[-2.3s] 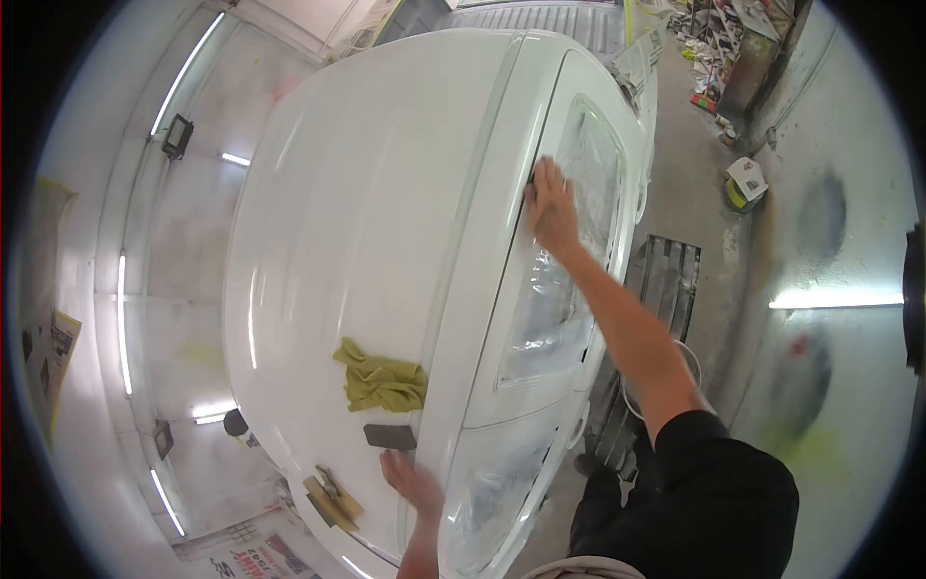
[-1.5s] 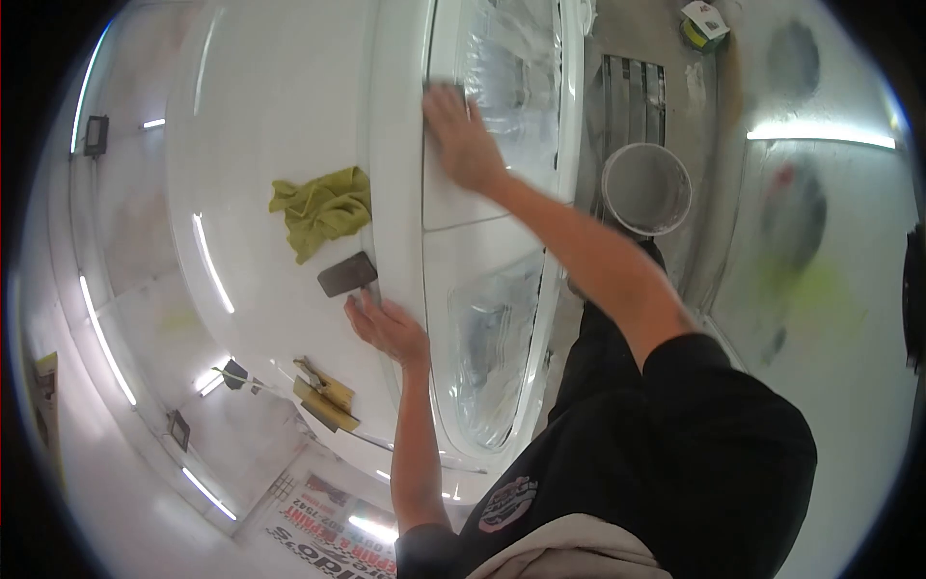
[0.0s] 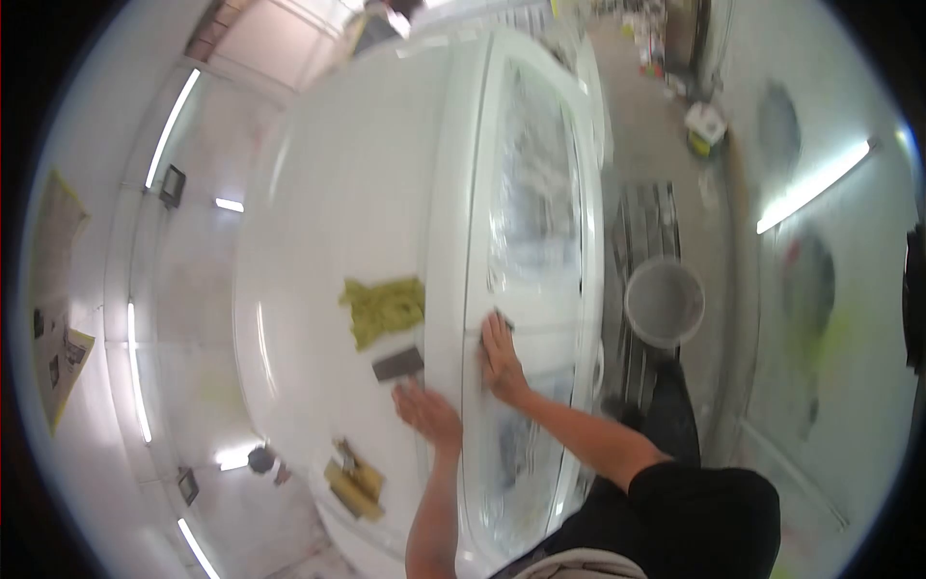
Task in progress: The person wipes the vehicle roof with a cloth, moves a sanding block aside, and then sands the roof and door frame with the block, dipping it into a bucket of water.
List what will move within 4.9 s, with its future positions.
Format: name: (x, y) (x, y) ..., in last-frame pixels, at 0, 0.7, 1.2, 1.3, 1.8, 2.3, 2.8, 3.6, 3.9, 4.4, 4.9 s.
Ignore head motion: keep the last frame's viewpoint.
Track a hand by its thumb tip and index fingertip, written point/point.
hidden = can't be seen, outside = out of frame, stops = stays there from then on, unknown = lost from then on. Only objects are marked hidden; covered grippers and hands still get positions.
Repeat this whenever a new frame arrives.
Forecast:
small dark gray sanding block: (498, 324) (488, 312) (488, 321) (489, 322) (501, 319) (502, 323) (545, 318) (560, 298) (572, 299) (573, 305) (564, 314)
right hand: (480, 349)/(486, 318) (484, 337)/(485, 299) (488, 347)/(483, 313) (491, 345)/(485, 309) (498, 349)/(492, 320) (503, 348)/(503, 317) (531, 336)/(541, 314) (548, 300)/(559, 292) (564, 301)/(571, 297) (565, 310)/(569, 305) (556, 323)/(562, 312)

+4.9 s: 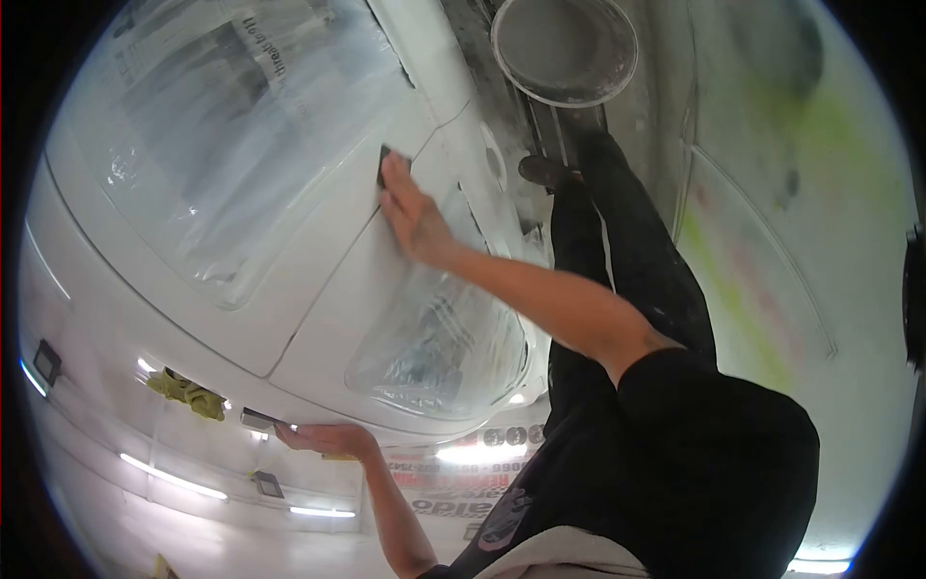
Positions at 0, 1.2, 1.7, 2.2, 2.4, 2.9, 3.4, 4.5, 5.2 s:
small dark gray sanding block: (392, 165) (389, 217) (426, 156) (424, 164) (435, 145) (431, 179) (413, 225) (352, 337) (323, 322)
right hand: (384, 196)/(388, 159) (380, 250)/(389, 208) (417, 164)/(424, 146) (416, 184)/(418, 161) (424, 158)/(433, 140) (415, 205)/(424, 178) (406, 243)/(416, 206) (364, 395)/(342, 355) (329, 383)/(306, 343)

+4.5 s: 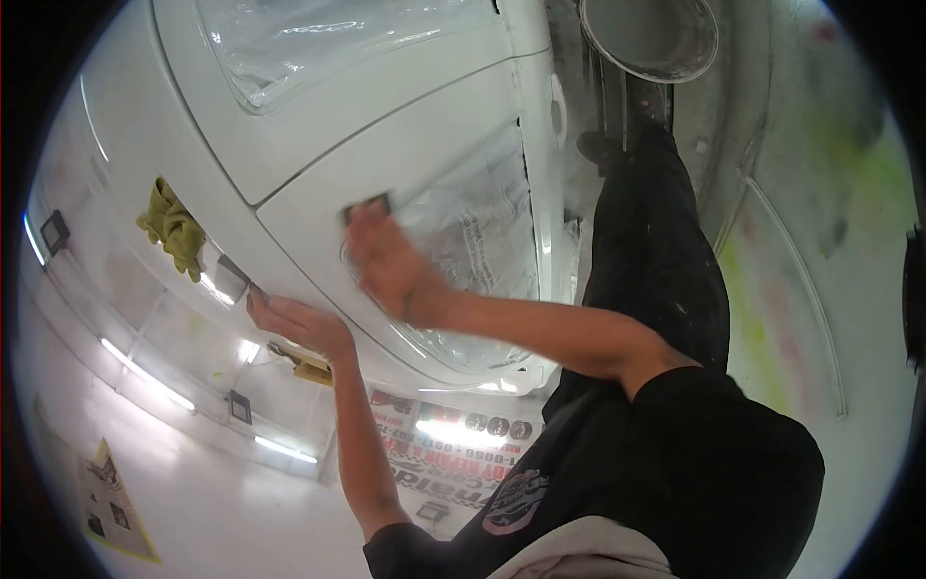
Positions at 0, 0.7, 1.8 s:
small dark gray sanding block: (368, 214) (343, 167) (394, 100)
right hand: (358, 285)/(350, 229) (324, 245)/(316, 184) (358, 149)/(377, 91)

